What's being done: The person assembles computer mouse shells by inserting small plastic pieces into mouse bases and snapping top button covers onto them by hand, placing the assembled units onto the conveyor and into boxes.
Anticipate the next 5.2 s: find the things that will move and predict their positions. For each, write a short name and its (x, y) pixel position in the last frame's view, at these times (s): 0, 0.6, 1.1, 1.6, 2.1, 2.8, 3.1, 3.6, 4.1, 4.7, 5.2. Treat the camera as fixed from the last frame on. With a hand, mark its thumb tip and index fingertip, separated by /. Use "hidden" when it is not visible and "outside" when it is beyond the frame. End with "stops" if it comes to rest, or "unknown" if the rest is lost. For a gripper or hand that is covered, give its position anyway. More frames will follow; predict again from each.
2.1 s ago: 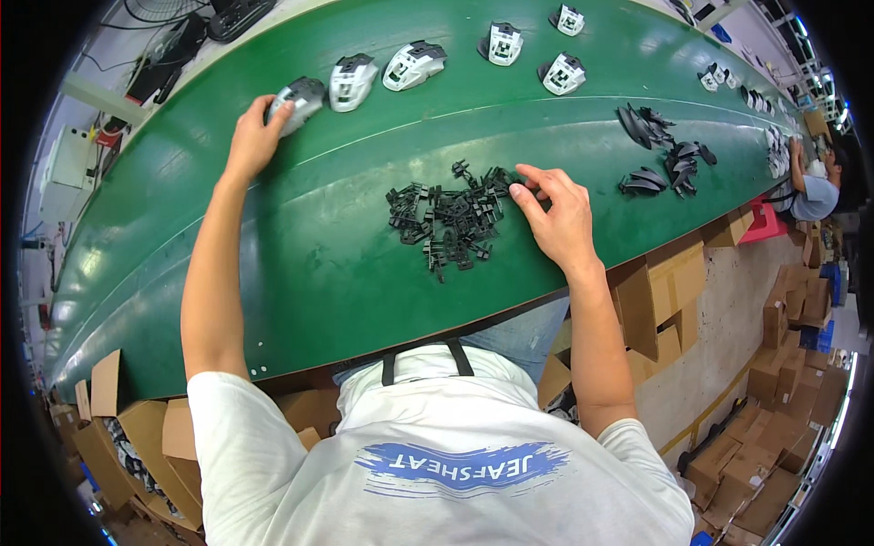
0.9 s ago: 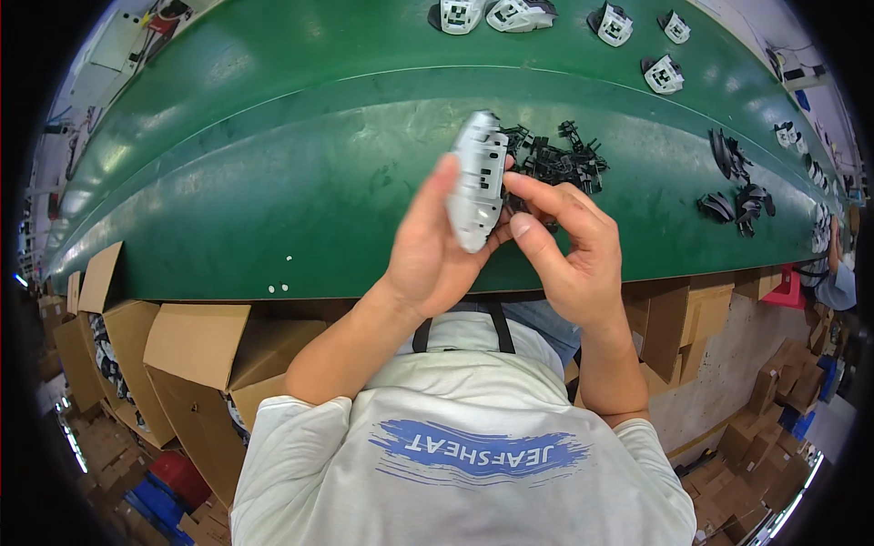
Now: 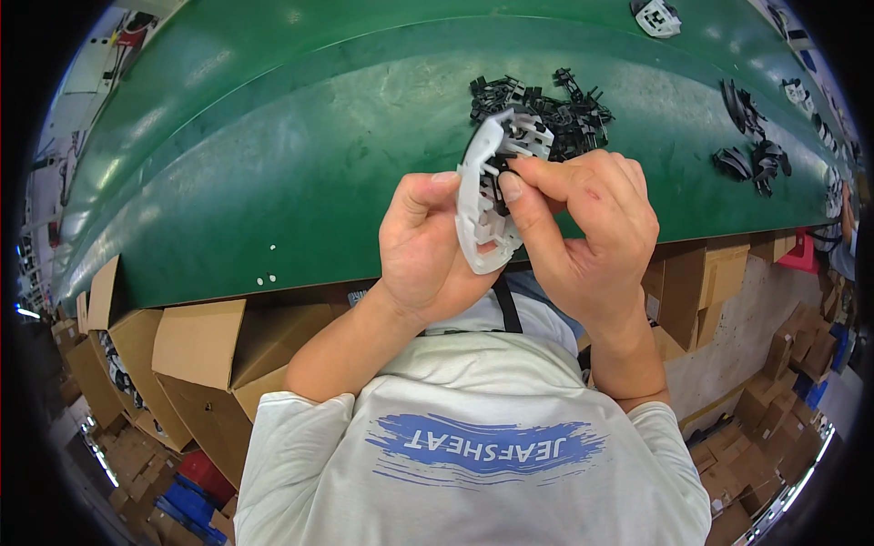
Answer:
white and black mouse shell: (497, 188) (515, 210) (521, 219) (519, 217) (509, 210) (483, 196) (483, 201) (495, 216) (536, 199) (452, 223) (474, 223)
small black plastic insert: (498, 180) (518, 201) (518, 212) (511, 210) (501, 202) (484, 189) (479, 197) (505, 209) hidden hidden hidden
left hand: (441, 170)/(517, 150) (467, 190)/(534, 169) (467, 196)/(541, 186) (459, 174)/(539, 166) (472, 184)/(517, 161) (425, 152)/(508, 135) (416, 165)/(498, 140) (423, 206)/(489, 152) (484, 161)/(544, 143) (428, 219)/(446, 168) (455, 215)/(462, 164)
right hand: (513, 188)/(523, 170) (548, 207)/(559, 209) (554, 220)/(556, 200) (544, 276)/(530, 242) (495, 319)/(504, 249) (497, 281)/(514, 235) (492, 288)/(502, 240) (489, 303)/(490, 259) (541, 278)/(542, 248) (717, 162)/(725, 165) (706, 133)/(712, 131)

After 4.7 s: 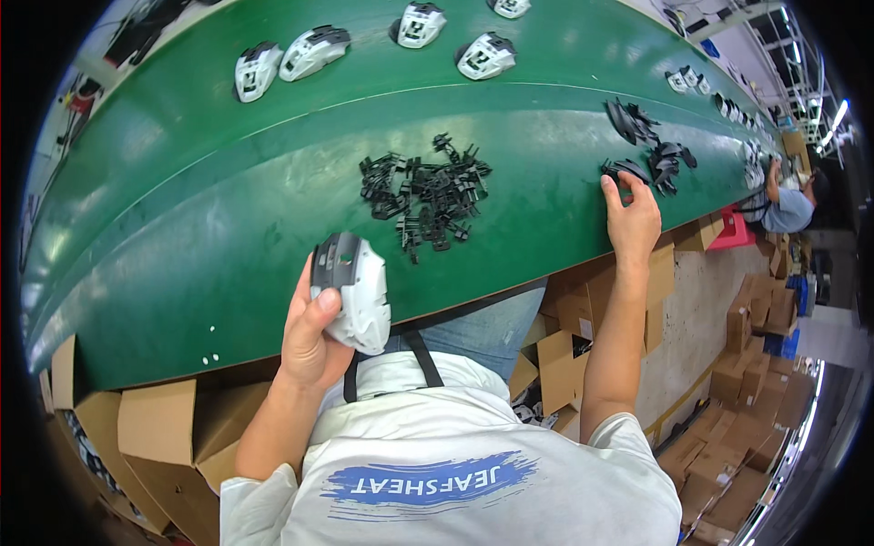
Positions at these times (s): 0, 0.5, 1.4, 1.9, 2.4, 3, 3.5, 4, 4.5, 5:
white and black mouse shell: (352, 292) (371, 289) (374, 286) (339, 283) (341, 280) (368, 283) (392, 288) (403, 312) (413, 313) (432, 304)
small black plastic insert: hidden (593, 155) (414, 281) (515, 182) stops
curved black side cover: hidden hidden hidden (615, 178) (609, 184) (603, 214) (476, 301) (427, 318) (433, 314) (451, 318)
left hand: (329, 292)/(344, 244) (351, 285)/(358, 239) (331, 265)/(358, 241) (293, 266)/(325, 238) (294, 261)/(324, 238) (329, 263)/(348, 239) (362, 277)/(369, 244) (376, 304)/(375, 260) (397, 287)/(414, 294) (423, 271)/(430, 283)
right hand: (610, 180)/(619, 179) (593, 156)/(600, 152) (444, 294)/(443, 281) (525, 198)/(527, 189) (621, 194)/(622, 182) (597, 214)/(604, 189) (495, 261)/(495, 234) (445, 273)/(425, 248) (455, 276)/(415, 247) (485, 268)/(457, 221)

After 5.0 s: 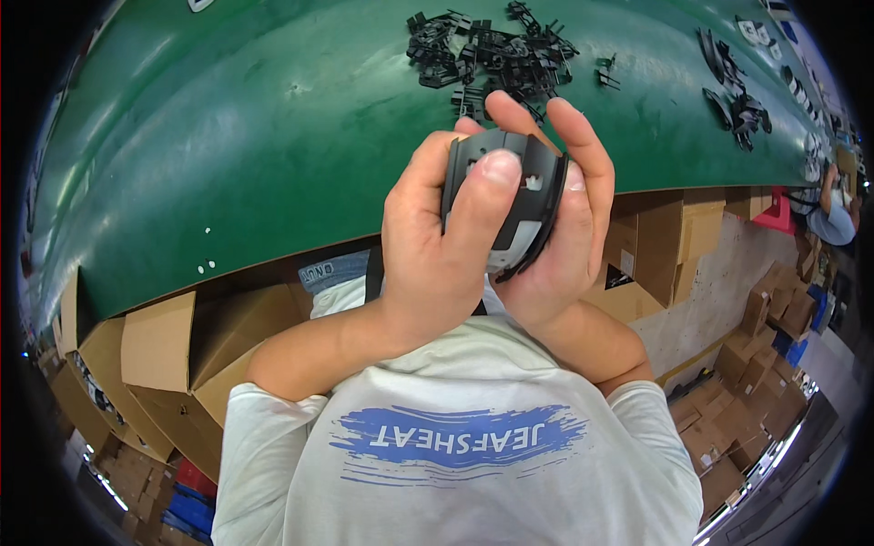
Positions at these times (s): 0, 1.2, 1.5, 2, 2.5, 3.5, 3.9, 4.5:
white and black mouse shell: (503, 202) (479, 187) (488, 193) (503, 188) (511, 209) (505, 256) (495, 197) (494, 235)
curved black side cover: (542, 225) (522, 185) (521, 201) (547, 191) (544, 213) (561, 257) (540, 207) (560, 230)
left hand: (502, 150)/(502, 172) (447, 108)/(468, 120) (456, 119)/(485, 126) (490, 115)/(493, 124) (497, 150)/(499, 155) (501, 229)/(506, 216) (445, 111)/(489, 135) (450, 192)/(487, 186)
right hand: (582, 165)/(548, 96) (534, 149)/(502, 89) (560, 146)/(513, 91) (596, 145)/(549, 84) (587, 192)/(552, 103) (589, 166)/(452, 147) (565, 98)/(457, 100) (557, 100)/(442, 117)

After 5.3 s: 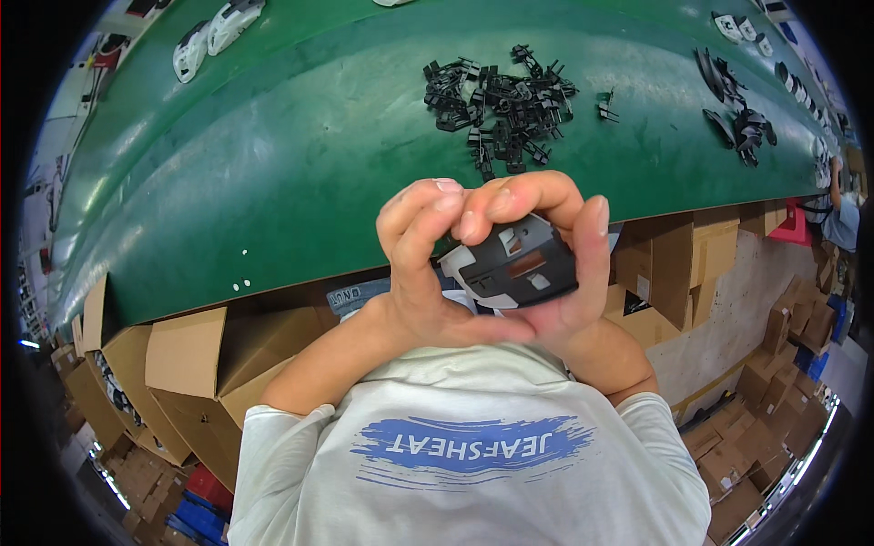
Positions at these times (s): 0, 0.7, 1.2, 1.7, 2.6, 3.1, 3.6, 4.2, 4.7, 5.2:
white and black mouse shell: (512, 263) (330, 233) (165, 432) hidden hidden hidden hidden hidden hidden hidden
white and black mouse shell: (235, 23) (235, 23) (235, 23) (235, 23) (204, 37) (198, 36) (169, 45) (147, 57) (218, 12) outside
white and black mouse shell: hidden hidden outside outside outside outside outside outside (669, 356) (535, 423)
white and black mouse shell: hidden outside outside outside outside (333, 19) outside outside (617, 371) (509, 412)
small black plastic insert: (606, 105) (606, 105) (629, 97) (630, 90) (628, 94) stops
left hand: (522, 341)/(443, 199) (299, 303)/(313, 182) (153, 432)/(164, 422) (153, 399)/(151, 407) (218, 46)/(191, 37) (213, 45)/(187, 40) (182, 46)/(159, 54) (160, 54)/(153, 64) (172, 28)/(151, 22) (537, 26)/outside
right hand: (618, 215)/(501, 217) (452, 200)/(396, 126) (625, 106)/(634, 83) (633, 103)/(633, 101) (380, 10)/outside (313, 2)/outside (291, 32)/outside outside (657, 365)/(654, 339) (534, 416)/(532, 400)

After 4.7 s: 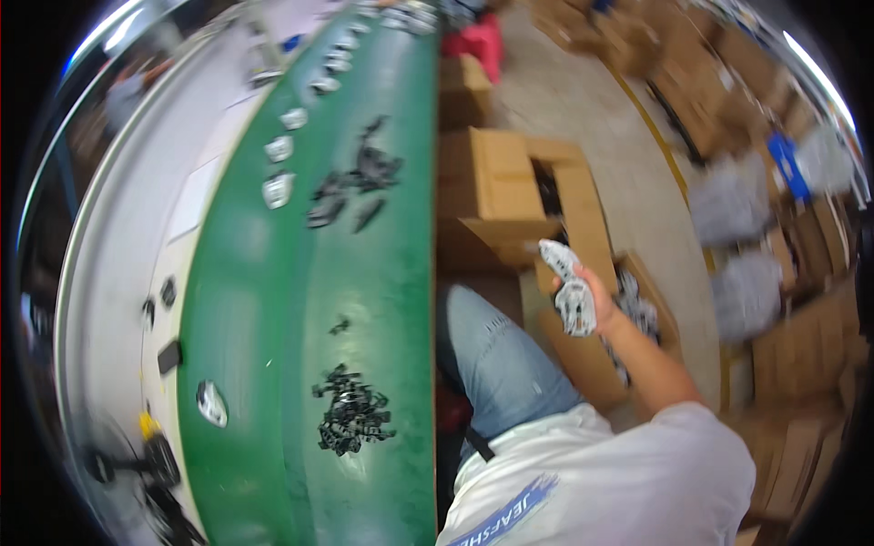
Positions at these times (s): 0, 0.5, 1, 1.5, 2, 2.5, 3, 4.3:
white and black mouse shell: (260, 537) (299, 424) (613, 297) (660, 328) hidden hidden hidden hidden
white and black mouse shell: (559, 259) (652, 338) hidden hidden hidden hidden hidden hidden
white and black mouse shell: (575, 306) (638, 363) hidden hidden hidden hidden hidden hidden
white and black mouse shell: (212, 403) (212, 403) (212, 403) (212, 403) (212, 403) (212, 403) (212, 403) (185, 471)
small black plastic insert: (340, 325) (340, 325) (340, 325) (340, 325) (340, 325) (340, 325) (340, 325) (196, 463)
left hand: outside (293, 449)/(265, 392) (610, 326)/(596, 303) (639, 324)/(640, 291) (449, 381)/(430, 367) (379, 477)/(355, 471) (236, 486)/(232, 485) (181, 491)/(163, 456)
right hand: (570, 266)/(546, 269) (645, 338)/(630, 340) (631, 322)/(607, 311) (678, 322)/(661, 313) (587, 340)/(581, 345) (551, 329)/(551, 326) (479, 257)/(472, 248) (215, 457)/(200, 456)

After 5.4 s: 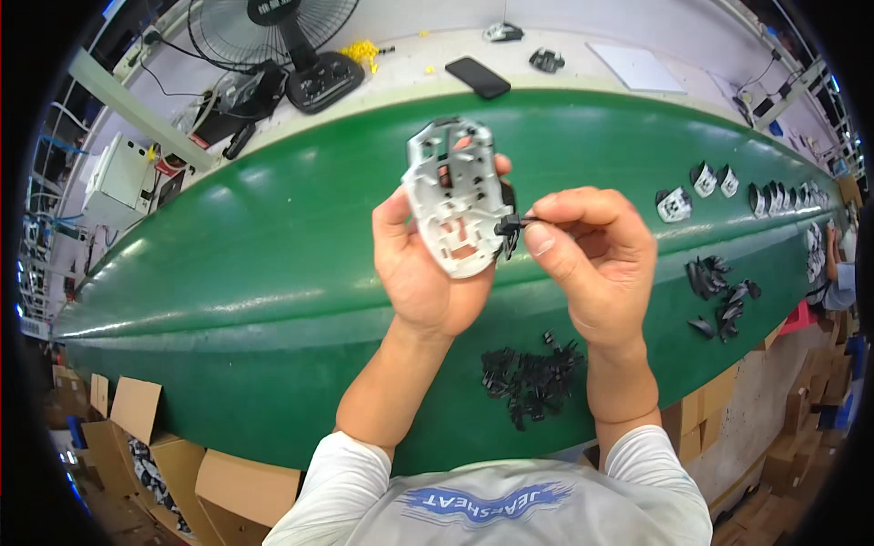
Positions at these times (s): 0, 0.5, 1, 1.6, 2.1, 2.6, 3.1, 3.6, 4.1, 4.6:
white and black mouse shell: (457, 195) (512, 215) (501, 221) (499, 224) (469, 212) (474, 212) (460, 205) (433, 196) (528, 224) (540, 267)
small black plastic insert: (511, 229) (514, 203) (505, 209) (493, 217) (465, 208) hidden hidden hidden hidden hidden
curved black side cover: (701, 328) (701, 328) (701, 328) (701, 328) (701, 328) (701, 328) (701, 328) (701, 328) (705, 326) (661, 327)
left hand: (386, 190)/(460, 137) (454, 199)/(522, 173) (444, 197)/(505, 170) (446, 201)/(520, 177) (414, 192)/(469, 158) (429, 196)/(482, 156) (402, 188)/(465, 143) (366, 190)/(453, 152) (454, 177)/(513, 168) (496, 194)/(541, 201)
right hand: (531, 236)/(541, 203) (522, 204)/(535, 198) (505, 215)/(517, 212) (511, 214)/(519, 211) (508, 225)/(499, 199) (500, 277)/(474, 243) (490, 279)/(465, 242) (463, 317)/(444, 236) (699, 311)/(713, 307) (653, 327)/(668, 305)

